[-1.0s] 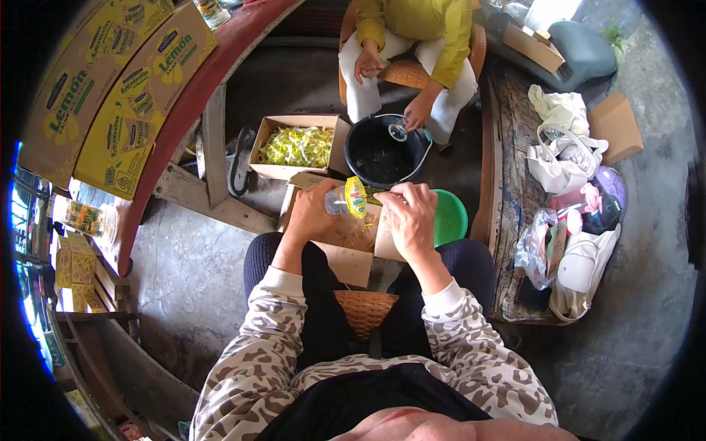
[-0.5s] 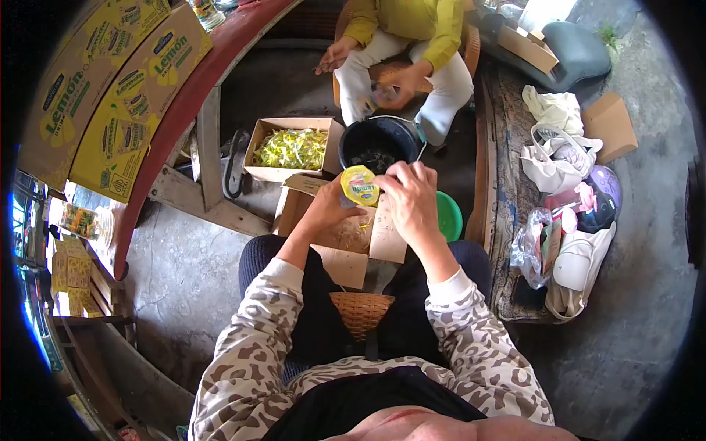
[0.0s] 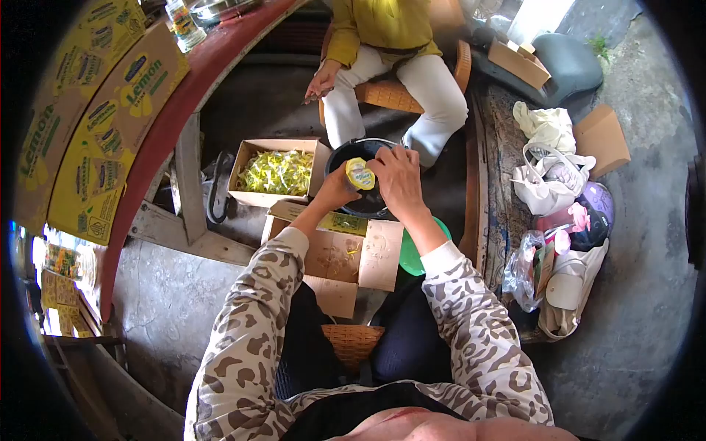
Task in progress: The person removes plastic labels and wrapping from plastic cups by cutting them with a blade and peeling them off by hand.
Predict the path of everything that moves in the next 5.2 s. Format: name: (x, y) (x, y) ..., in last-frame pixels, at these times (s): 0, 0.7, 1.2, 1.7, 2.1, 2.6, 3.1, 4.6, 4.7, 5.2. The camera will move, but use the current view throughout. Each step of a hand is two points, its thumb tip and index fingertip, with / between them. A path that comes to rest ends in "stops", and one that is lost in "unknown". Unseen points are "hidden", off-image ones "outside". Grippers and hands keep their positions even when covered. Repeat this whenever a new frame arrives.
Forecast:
clear plastic cup with yellow lid: (357, 175) (352, 168) (351, 169) (353, 167) (357, 167) (352, 168) (362, 170) (369, 200) stops
small metal blade: hidden hidden (364, 158) (365, 157) (369, 157) (373, 158) (372, 159) (399, 181) (403, 187) (408, 236)
left hand: (360, 197)/(356, 165) (351, 185)/(347, 158) (349, 185)/(343, 161) (350, 188)/(344, 158) (353, 183)/(351, 160) (350, 186)/(342, 160) (359, 187)/(353, 162) (371, 212)/(358, 205) (370, 214)/(359, 206) (369, 205)/(360, 192)
right hand: (375, 171)/(372, 169) (371, 158)/(366, 155) (369, 159)/(368, 156) (372, 158)/(370, 155) (371, 163)/(371, 162) (385, 158)/(383, 158) (383, 160)/(381, 159) (411, 180)/(410, 178) (415, 184)/(415, 182) (425, 238)/(421, 237)

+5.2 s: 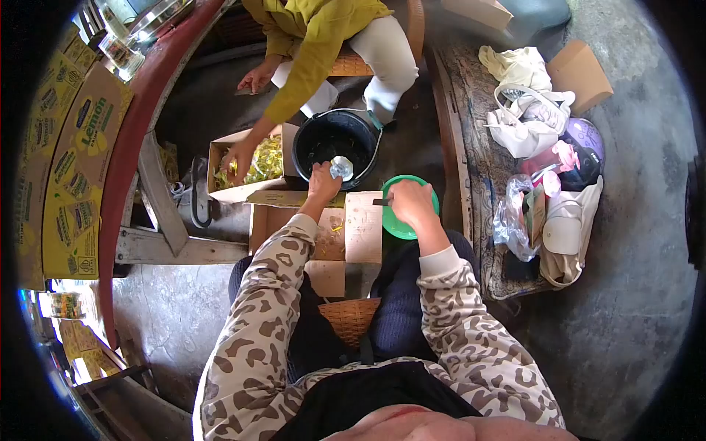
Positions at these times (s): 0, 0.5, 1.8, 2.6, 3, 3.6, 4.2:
clear plastic cup with yellow lid: (340, 169) (333, 168) (351, 164) (363, 164) (364, 156) (372, 107) (381, 106)
small metal blade: (381, 202) (372, 200) (366, 154) (348, 167) (352, 155) (382, 102) (393, 96)
left hand: (339, 177)/(329, 166) (330, 179)/(327, 162) (341, 179)/(335, 165) (321, 235)/(317, 233) (323, 222)/(317, 217) (321, 226)/(315, 217) (314, 228)/(309, 214)
right hand: (399, 201)/(395, 200) (388, 197)/(384, 198) (373, 161)/(374, 157) (362, 169)/(360, 167) (363, 161)/(364, 158) (383, 114)/(384, 110) (392, 108)/(393, 104)

